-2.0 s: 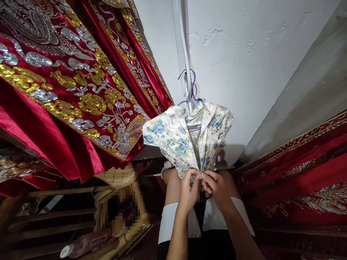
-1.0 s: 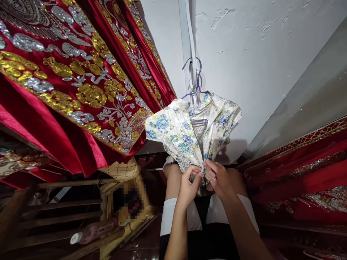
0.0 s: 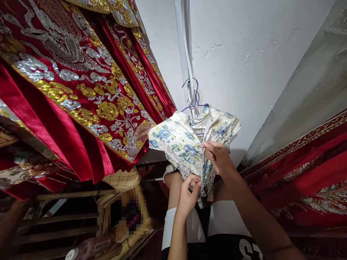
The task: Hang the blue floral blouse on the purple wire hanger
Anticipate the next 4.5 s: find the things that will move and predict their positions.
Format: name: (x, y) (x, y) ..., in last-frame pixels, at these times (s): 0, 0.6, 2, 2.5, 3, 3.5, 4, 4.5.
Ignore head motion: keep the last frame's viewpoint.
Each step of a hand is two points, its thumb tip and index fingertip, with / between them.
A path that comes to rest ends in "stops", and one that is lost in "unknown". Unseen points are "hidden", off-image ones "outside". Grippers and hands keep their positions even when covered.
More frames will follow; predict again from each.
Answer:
blue floral blouse: (194, 144) (192, 148) (193, 141) (207, 164) (218, 184) (206, 170) (187, 156) (195, 153)
right hand: (203, 141)/(203, 149) (195, 119)/(195, 126) (203, 151)/(208, 157) (216, 187)/(223, 192) (228, 155)/(214, 167) (202, 150)/(199, 151) (209, 132)/(208, 136) (215, 135)/(220, 140)

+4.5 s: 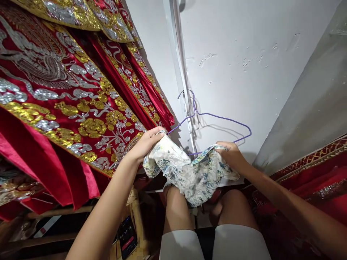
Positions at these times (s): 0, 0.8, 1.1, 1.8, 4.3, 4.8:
blue floral blouse: (192, 170) (204, 167) (210, 164) (207, 159) (188, 169) (187, 167)
purple wire hanger: (202, 129) (199, 123) (198, 122) (193, 119) (190, 127) (190, 127)
left hand: (167, 135)/(166, 135) (166, 131)/(169, 137) (165, 126)/(167, 128) (163, 136)/(163, 140) (196, 207)/(199, 192) (205, 210)/(202, 191)

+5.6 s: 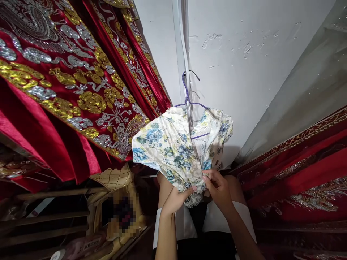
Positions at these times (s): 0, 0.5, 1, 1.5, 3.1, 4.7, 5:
blue floral blouse: (184, 150) (189, 152) (191, 147) (183, 144) (190, 142) (208, 185) (201, 176)
left hand: (196, 185)/(190, 169) (196, 187)/(187, 166) (197, 188)/(191, 169) (179, 169)/(174, 165) (150, 107)/(153, 111) (189, 178)/(191, 167) (188, 169)/(199, 166)
right hand: (204, 176)/(202, 177) (208, 141)/(205, 142) (196, 105)/(196, 106) (198, 105)/(197, 107) (192, 147)/(188, 149) (222, 170)/(211, 164) unknown

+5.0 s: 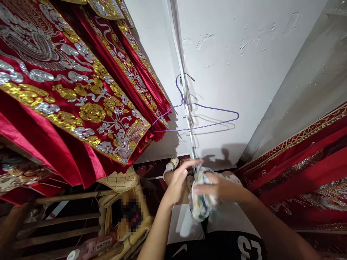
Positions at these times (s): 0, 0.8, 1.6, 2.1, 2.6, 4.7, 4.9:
blue floral blouse: (203, 177) (186, 156) (201, 153) (201, 149) (201, 145) (197, 155) (184, 150)
purple wire hanger: (192, 117) (192, 117) (195, 110) (190, 108) (185, 106) (194, 112) (194, 112)
left hand: (188, 170)/(199, 167) (160, 161)/(159, 164) (165, 129)/(167, 125) unknown

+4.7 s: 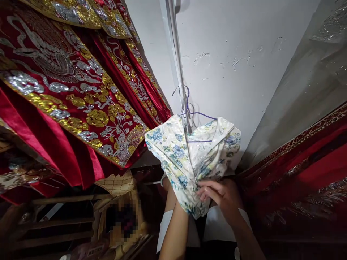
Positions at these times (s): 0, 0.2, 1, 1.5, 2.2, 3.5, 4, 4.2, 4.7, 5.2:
blue floral blouse: (192, 160) (181, 155) (183, 157) (184, 149) (192, 152) (201, 174) (205, 185) (204, 183) (191, 163) (189, 163)
right hand: (205, 187)/(198, 184) (204, 178)/(203, 180) (194, 176)/(197, 186) (195, 178)/(196, 186) (190, 127)/(189, 132) (209, 187)/(215, 200) (199, 159)/(195, 169) (195, 179)/(200, 180) (196, 136)/(189, 123) (209, 144)/(201, 140)

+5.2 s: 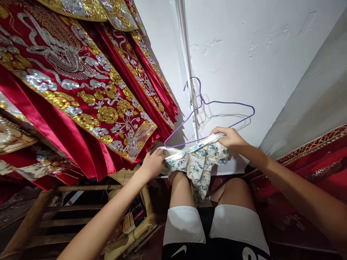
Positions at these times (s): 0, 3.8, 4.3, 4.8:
blue floral blouse: (196, 160) (191, 159) (197, 154) (197, 150)
right hand: (219, 141)/(210, 137) (200, 179)/(205, 191) (209, 179)/(211, 193) (201, 182)/(203, 195)

